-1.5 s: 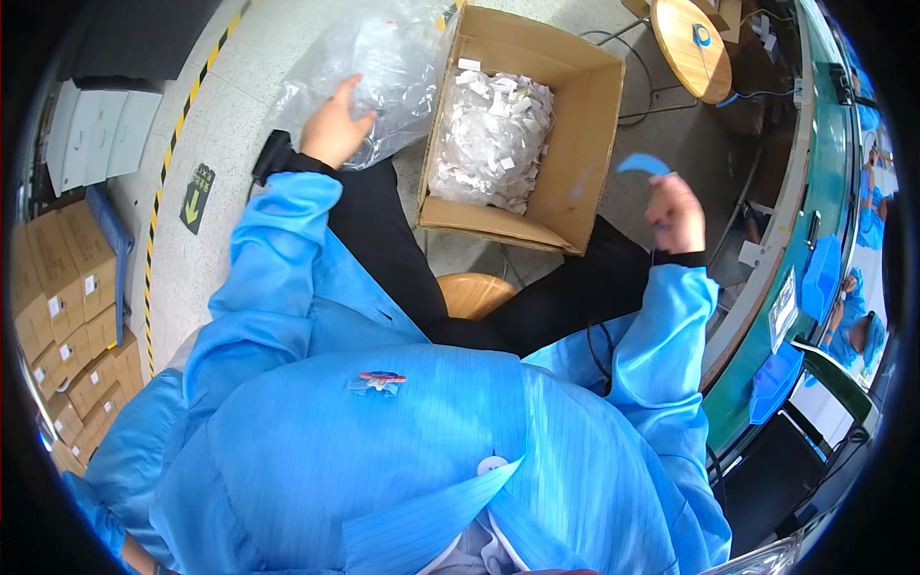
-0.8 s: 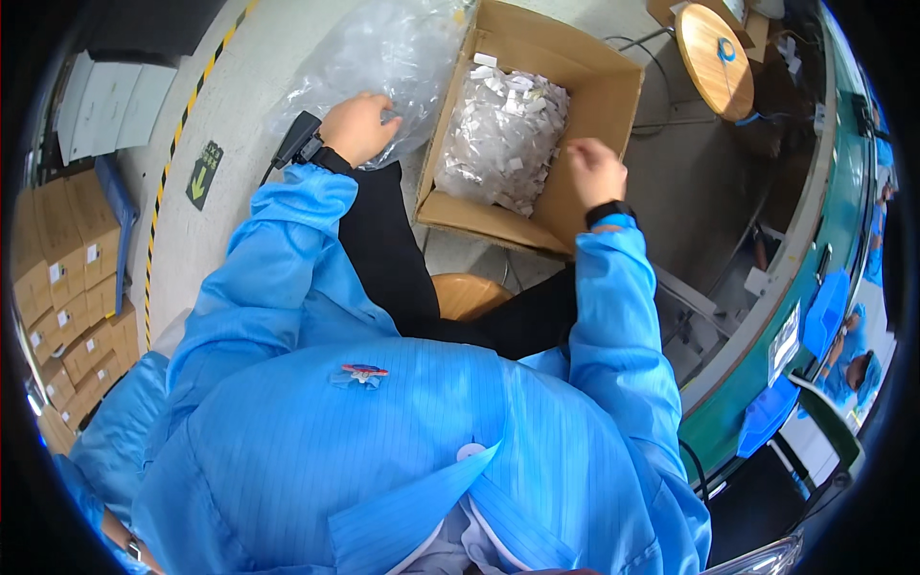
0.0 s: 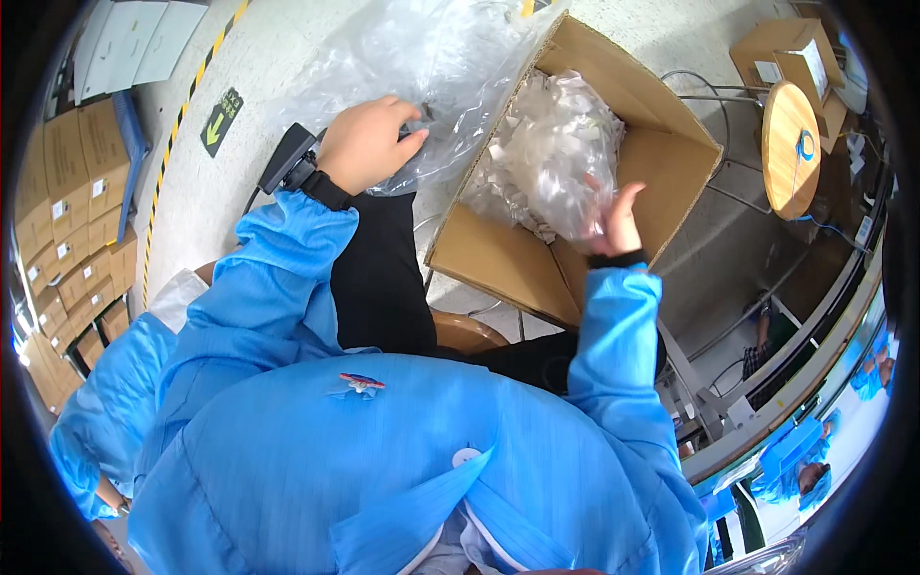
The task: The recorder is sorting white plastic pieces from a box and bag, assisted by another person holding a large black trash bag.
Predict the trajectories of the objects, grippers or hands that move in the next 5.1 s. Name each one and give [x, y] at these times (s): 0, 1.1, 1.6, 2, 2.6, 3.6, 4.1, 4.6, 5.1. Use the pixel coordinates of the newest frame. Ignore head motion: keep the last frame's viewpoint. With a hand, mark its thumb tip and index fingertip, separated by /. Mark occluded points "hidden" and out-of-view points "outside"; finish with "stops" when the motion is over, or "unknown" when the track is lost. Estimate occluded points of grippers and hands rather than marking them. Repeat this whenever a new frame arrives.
crumpled clear plastic wrap: [563, 158] [620, 206] [578, 162] [580, 177] [573, 199] [583, 214] [592, 227] [581, 208] [599, 244]
left hand: [421, 133]/[412, 118] [547, 216]/[550, 196] [549, 125]/[547, 139] [507, 151]/[502, 137] [558, 198]/[547, 144] [532, 158]/[550, 180] [538, 141]/[529, 144] [587, 181]/[587, 187] [589, 215]/[577, 154]
right hand: [624, 174]/[584, 169] [730, 236]/[708, 196] [572, 225]/[624, 201] [602, 235]/[596, 237] [626, 231]/[610, 223] [606, 259]/[671, 206] [674, 237]/[660, 217] [621, 219]/[595, 204] [657, 237]/[634, 206]

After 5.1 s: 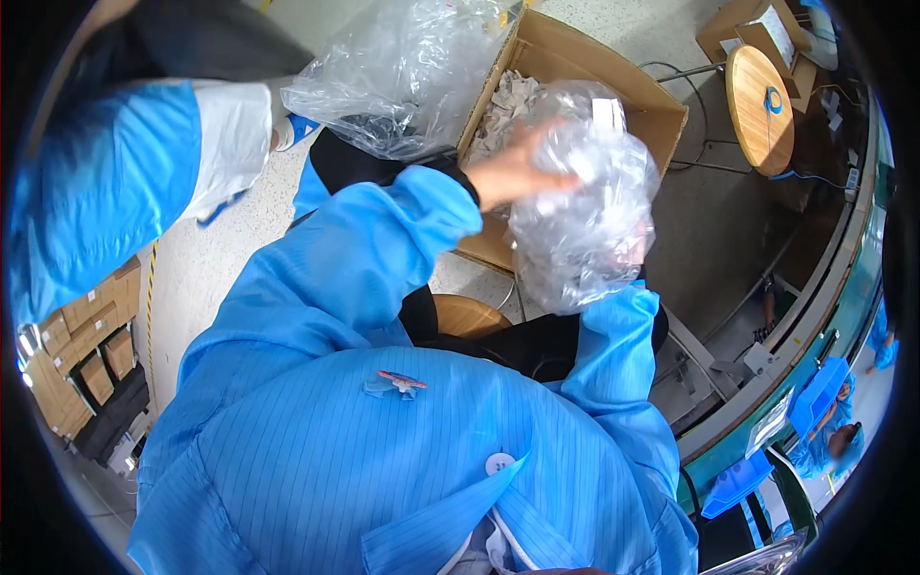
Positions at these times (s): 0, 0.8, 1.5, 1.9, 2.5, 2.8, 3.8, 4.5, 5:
large clear plastic bag: [410, 79] [410, 79] [414, 70] [374, 40] [358, 47] [381, 50] [233, 151] hidden outside
crumpled clear plastic wrap: [582, 201] [547, 176] [649, 119] [429, 44] hidden hidden hidden hidden hidden
left hand: [570, 182]/[554, 134] [546, 209]/[559, 191] [374, 67]/[361, 61] [354, 18]/[368, 14] [351, 123]/[336, 91] [348, 58]/[354, 59] [206, 219]/[193, 179] [425, 338]/[368, 309] [372, 202]/[357, 177]
right hand: [640, 199]/[614, 176] [577, 185]/[574, 178] [682, 147]/[689, 133] [417, 79]/[426, 72] [375, 53]/[434, 35] [545, 136]/[553, 96] [313, 332]/[240, 307] unknown

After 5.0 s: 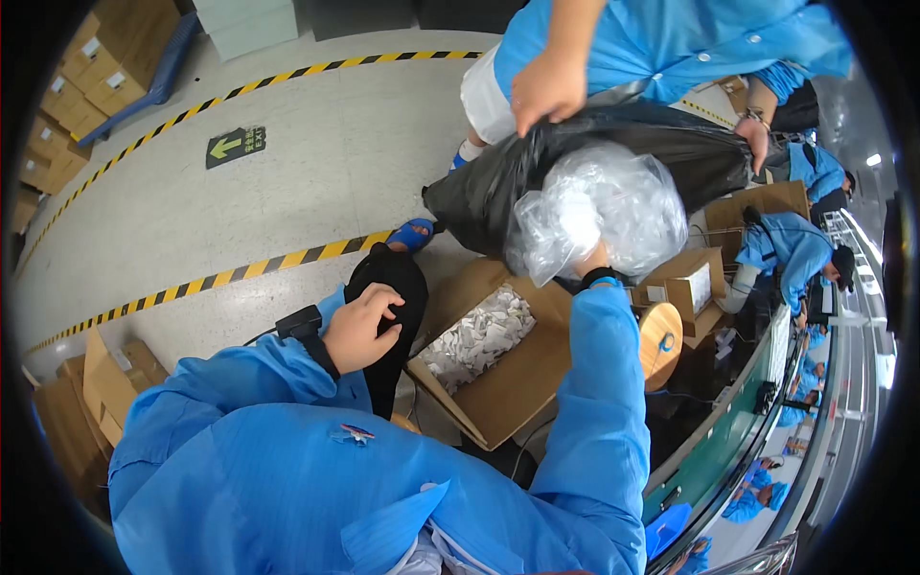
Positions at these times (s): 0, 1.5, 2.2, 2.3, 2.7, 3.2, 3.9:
left hand: [397, 327]/[398, 304] [396, 314]/[407, 311] [480, 399]/[494, 391] [503, 470]/[523, 457] [487, 448]/[504, 439] [433, 323]/[436, 278] [417, 336]/[438, 312]
right hand: [573, 233]/[577, 216] [421, 375]/[425, 370] [465, 382]/[476, 371] [450, 392]/[462, 383] [451, 390]/[456, 386] [551, 393]/[560, 396] [408, 356]/[413, 357]

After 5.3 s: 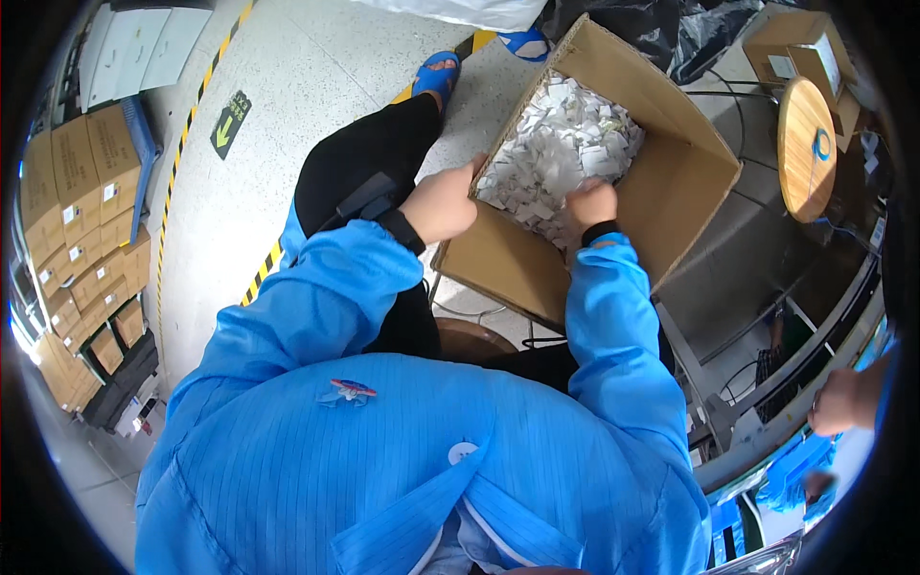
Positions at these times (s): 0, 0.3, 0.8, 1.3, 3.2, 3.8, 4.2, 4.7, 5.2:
small clear zip bags: [561, 172] [598, 211] [628, 251] [633, 242] [745, 261] [746, 271] [753, 279] [791, 277] hidden
flat cardboard sheet: [506, 267] [506, 267] [506, 267] [506, 267] [603, 202] hidden hidden hidden outside
left hand: [464, 200]/[484, 157] [487, 180]/[480, 137] [603, 221]/[605, 219] [568, 174]/[571, 152] [518, 183]/[517, 170] [137, 448]/[31, 310] unknown
right hand: [567, 193]/[576, 193] [611, 198]/[618, 194] [667, 246]/[655, 238] [685, 249]/[673, 240] [779, 266]/[787, 271] [782, 286]/[783, 280] [792, 292]/[795, 288] [834, 291]/[838, 286] unknown

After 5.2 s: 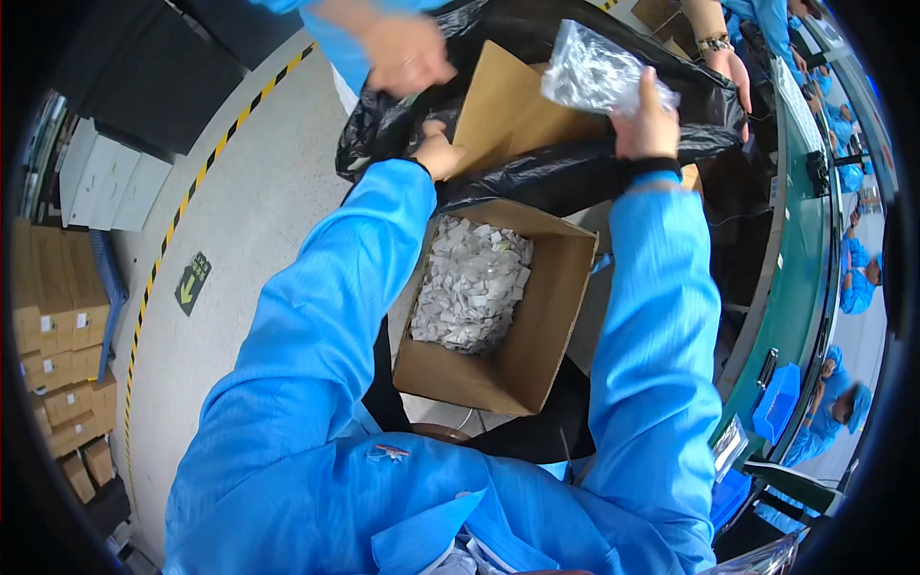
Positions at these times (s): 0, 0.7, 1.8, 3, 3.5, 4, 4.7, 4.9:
flat cardboard sheet: [517, 112] hidden hidden hidden hidden hidden [495, 86] [495, 86]
bunch of white scraps with clear plastic: hidden hidden [480, 316] [512, 304] [498, 295] [504, 293] [543, 272] [562, 232]
left hand: [464, 144]/[436, 127] [494, 411]/[491, 391] [507, 429]/[492, 430] [511, 287]/[515, 274] [478, 279]/[489, 257] [476, 295]/[497, 252] [495, 237]/[506, 218] [515, 201]/[529, 188]
right hand: [615, 86]/[638, 77] [489, 337]/[498, 324] [474, 336]/[466, 311] [515, 318]/[520, 282] [534, 311]/[529, 276] [548, 299]/[541, 272] [563, 283]/[562, 248] [583, 249]/[577, 220]

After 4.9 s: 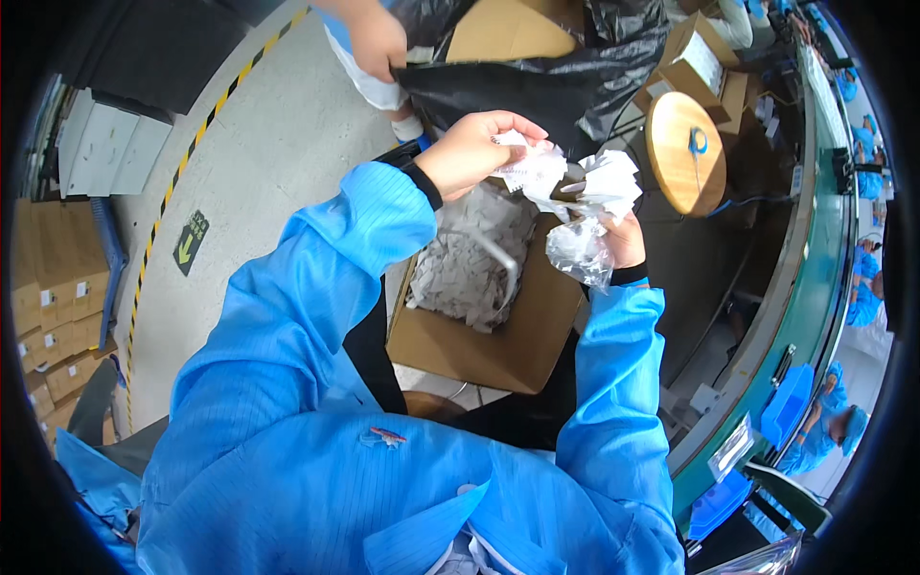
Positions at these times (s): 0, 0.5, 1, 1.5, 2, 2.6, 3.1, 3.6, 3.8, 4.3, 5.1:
bunch of white scraps with clear plastic: [578, 190] [546, 29] [533, 86] [533, 86] [533, 86] [533, 86] [533, 86] [533, 86] [533, 86] hidden hidden
bunch of white scraps: hidden hidden hidden hidden hidden [485, 257] [501, 259] [561, 246] [602, 160] [543, 71] [541, 84]
large black trash bag: [529, 75] [529, 75] [529, 75] [543, 64] [553, 45] stops
left hand: [526, 150]/[543, 137] [476, 8]/[494, 9] [471, 98]/[459, 69] [479, 178]/[469, 170] [430, 169]/[438, 175] [394, 175]/[412, 174] [405, 160]/[425, 165] [487, 202]/[488, 179] [605, 191]/[586, 99] [490, 28]/[510, 35] [458, 12]/[492, 39]
right hand: [600, 213]/[595, 180] [583, 23]/[574, 22] [608, 29]/[593, 56] [582, 181]/[606, 184] [457, 297]/[467, 282] [462, 268]/[470, 241] [497, 250]/[493, 250] [555, 243]/[562, 241] [598, 154]/[586, 142] [606, 63]/[584, 58] [667, 74]/[592, 68]

